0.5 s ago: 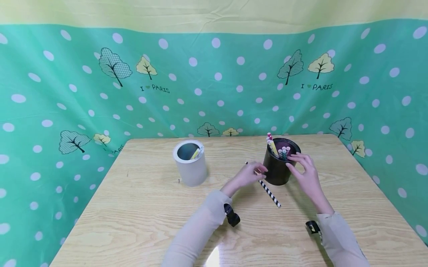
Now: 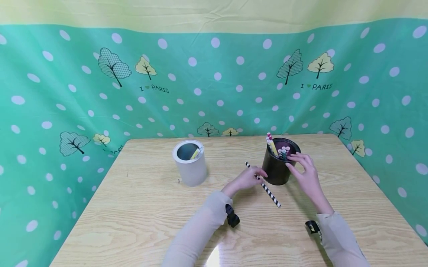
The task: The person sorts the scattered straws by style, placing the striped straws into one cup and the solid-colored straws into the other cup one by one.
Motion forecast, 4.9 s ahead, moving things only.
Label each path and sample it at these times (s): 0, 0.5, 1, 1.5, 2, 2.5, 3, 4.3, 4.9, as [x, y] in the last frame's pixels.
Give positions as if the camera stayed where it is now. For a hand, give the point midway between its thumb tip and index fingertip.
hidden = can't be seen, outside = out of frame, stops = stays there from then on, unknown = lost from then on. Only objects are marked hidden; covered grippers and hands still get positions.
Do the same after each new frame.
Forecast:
black and white striped straw: [263, 184] [263, 184] [263, 185] [261, 187] [259, 187] [260, 187] [259, 180] [259, 163] [256, 151]
left hand: [264, 181] [264, 184] [262, 185] [260, 188] [260, 190] [259, 190] [260, 183] [257, 166] [255, 152]

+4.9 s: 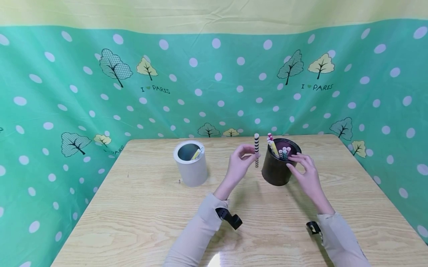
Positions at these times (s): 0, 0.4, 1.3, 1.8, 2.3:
black and white striped straw: [257, 151] [254, 144] [260, 127] [270, 130] hidden
left hand: [255, 152] [253, 145] [258, 127] [268, 129] unknown

